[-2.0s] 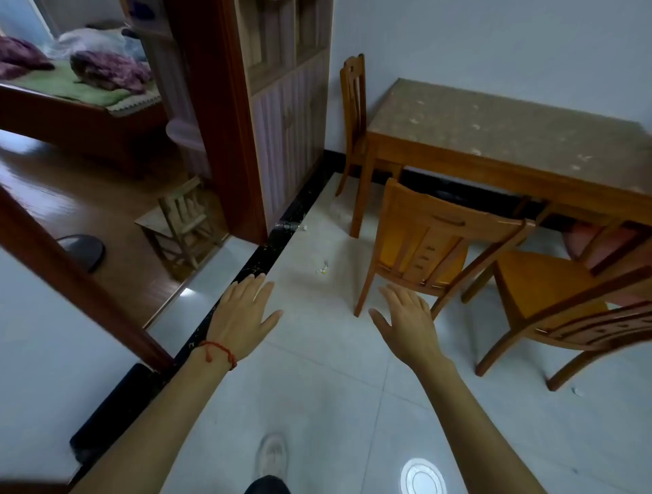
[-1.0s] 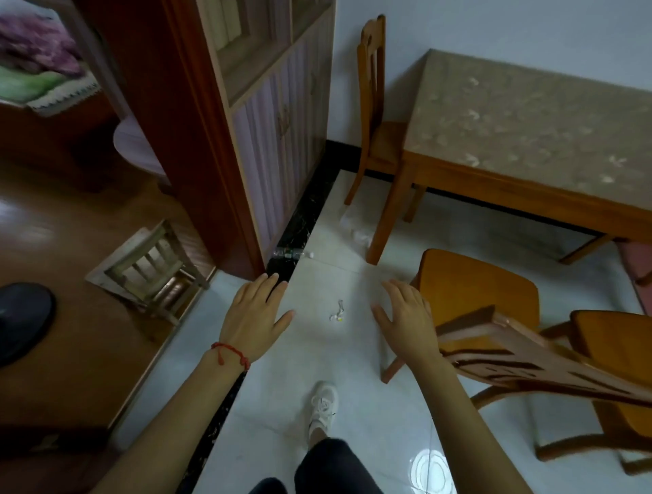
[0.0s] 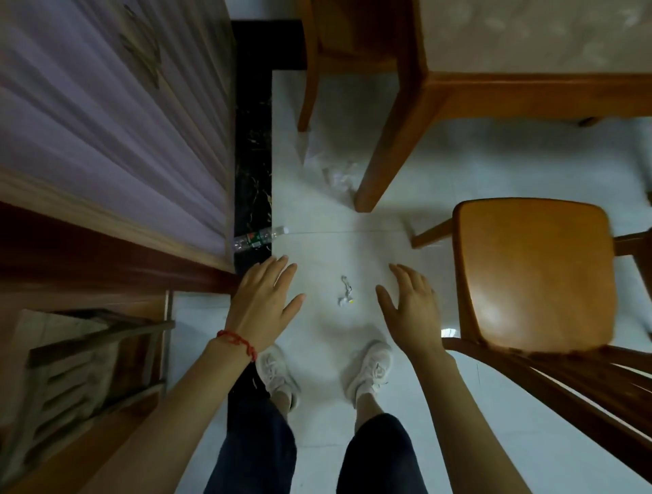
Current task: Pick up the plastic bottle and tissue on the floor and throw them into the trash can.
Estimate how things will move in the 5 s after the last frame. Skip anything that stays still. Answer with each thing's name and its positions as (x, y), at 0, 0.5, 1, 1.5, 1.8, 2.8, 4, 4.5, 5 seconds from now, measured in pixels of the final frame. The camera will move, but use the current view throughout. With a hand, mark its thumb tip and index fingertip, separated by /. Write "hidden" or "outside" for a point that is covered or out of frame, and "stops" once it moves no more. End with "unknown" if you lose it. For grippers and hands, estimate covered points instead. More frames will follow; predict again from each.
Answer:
clear plastic bottle: (259, 238) (259, 238) (259, 238) (259, 238) (259, 238) (280, 259) (254, 275) (242, 352) outside
twisted white tissue: (346, 292) (346, 292) (344, 291) (332, 275) (322, 265) (327, 271) (389, 292) (421, 332) outside
left hand: (303, 292)/(289, 271) (322, 279)/(314, 269) (322, 276)/(317, 265) (303, 263)/(297, 252) (279, 241)/(272, 229) (296, 259)/(284, 243) (299, 279)/(272, 234) (304, 350)/(262, 301) outside
right hand: (378, 285)/(391, 267) (353, 279)/(361, 271) (344, 280)/(348, 284) (332, 259)/(333, 263) (320, 250)/(320, 253) (323, 253)/(325, 258) (387, 244)/(387, 245) (407, 271)/(407, 267) (420, 435)/(412, 415)

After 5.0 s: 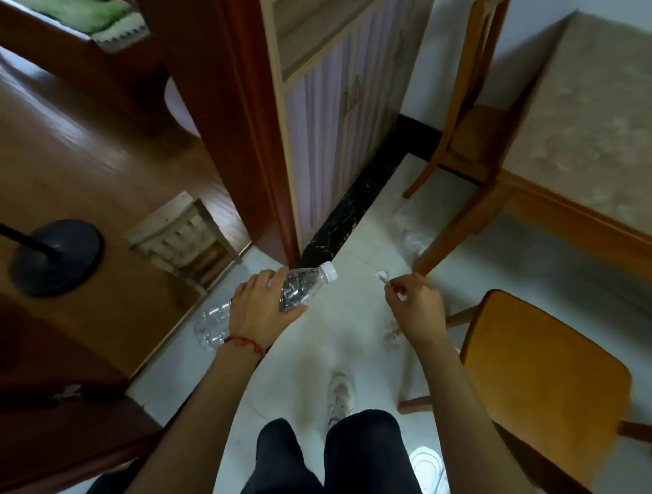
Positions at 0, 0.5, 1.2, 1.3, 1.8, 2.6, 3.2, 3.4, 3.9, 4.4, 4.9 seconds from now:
clear plastic bottle: (265, 306) (178, 430) outside outside outside outside outside outside outside outside outside
twisted white tissue: (392, 324) (326, 466) outside outside outside outside outside outside outside outside outside
left hand: (304, 307)/(284, 270) (216, 447)/(185, 407) outside outside outside outside outside outside outside outside outside
right hand: (388, 282)/(389, 280) (327, 387)/(331, 382) outside outside outside outside outside outside outside outside outside

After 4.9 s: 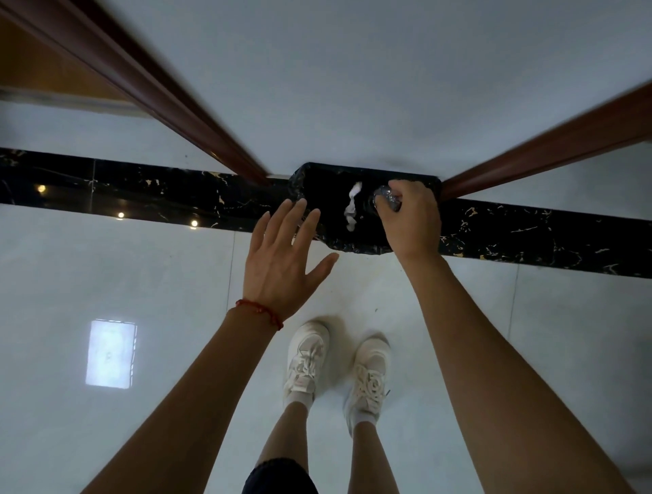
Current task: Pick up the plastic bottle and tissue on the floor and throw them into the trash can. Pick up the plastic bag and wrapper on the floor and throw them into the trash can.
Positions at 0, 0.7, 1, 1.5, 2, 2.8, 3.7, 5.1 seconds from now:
left hand: (331, 250)/(312, 213) (356, 350)/(319, 238) unknown
right hand: (380, 195)/(388, 187) (567, 322)/(622, 252) unknown

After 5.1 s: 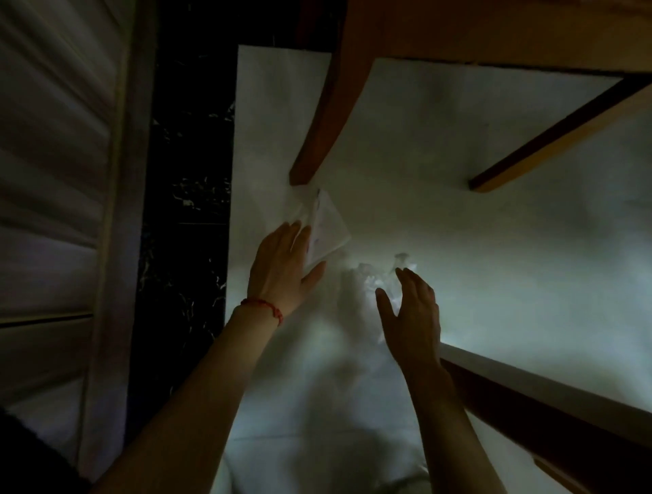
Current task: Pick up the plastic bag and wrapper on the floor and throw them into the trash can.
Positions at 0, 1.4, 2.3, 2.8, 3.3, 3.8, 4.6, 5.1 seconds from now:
crumpled translucent plastic bag: (379, 290) (377, 298) (365, 306) (376, 353) hidden hidden hidden hidden
clear wrapper with purple print: (323, 228) (326, 233) (305, 257) (253, 279) hidden hidden hidden hidden
left hand: (320, 262)/(302, 228) (321, 250)/(312, 256) (295, 281)/(286, 289) (222, 337)/(207, 357) unknown
right hand: (378, 288)/(397, 266) (373, 288)/(392, 272) (392, 287)/(390, 286) (439, 312)/(438, 296) unknown

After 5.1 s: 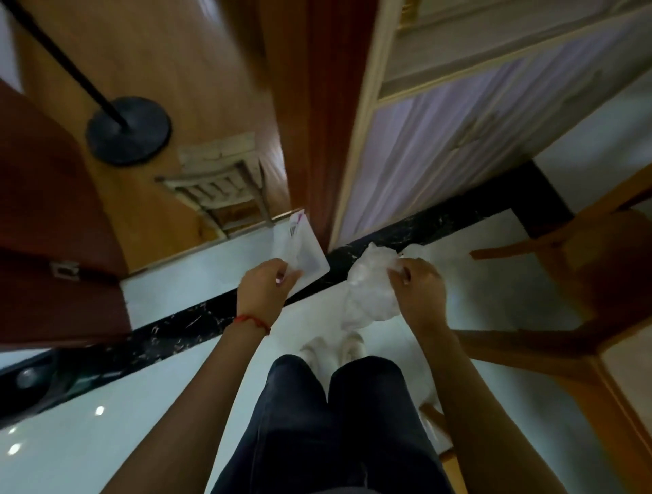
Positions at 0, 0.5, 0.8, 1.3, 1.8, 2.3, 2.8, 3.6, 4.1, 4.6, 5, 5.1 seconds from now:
crumpled translucent plastic bag: (374, 284) (258, 279) (196, 308) (74, 410) outside outside outside (31, 409) (37, 401) (16, 382) stops
clear wrapper with purple print: (301, 252) (62, 341) outside outside outside outside outside outside outside stops
left hand: (298, 266)/(287, 276) (145, 335)/(142, 347) (63, 431)/(68, 443) outside outside outside outside outside outside outside outside outside
right hand: (394, 267)/(398, 273) (243, 263)/(249, 268) (155, 301)/(162, 297) outside outside outside outside outside outside outside outside outside

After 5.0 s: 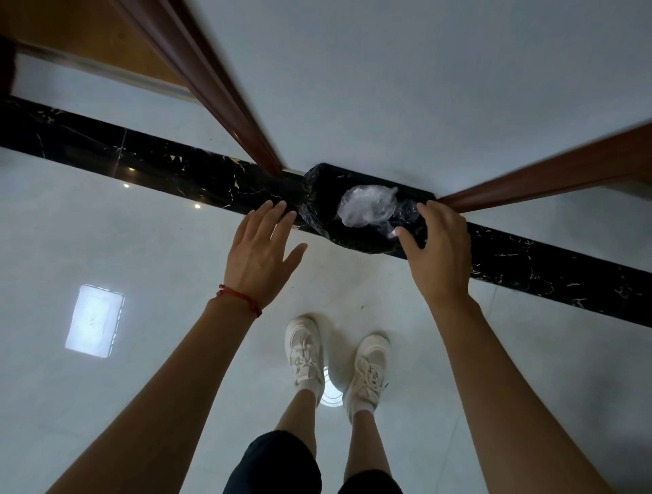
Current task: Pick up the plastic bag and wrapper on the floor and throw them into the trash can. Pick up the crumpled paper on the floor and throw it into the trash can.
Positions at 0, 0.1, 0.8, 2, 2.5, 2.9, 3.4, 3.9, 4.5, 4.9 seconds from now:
left hand: (298, 246)/(287, 216) (300, 256)/(288, 222) outside/(376, 395) unknown
right hand: (398, 228)/(419, 207) (408, 241)/(431, 215) outside unknown

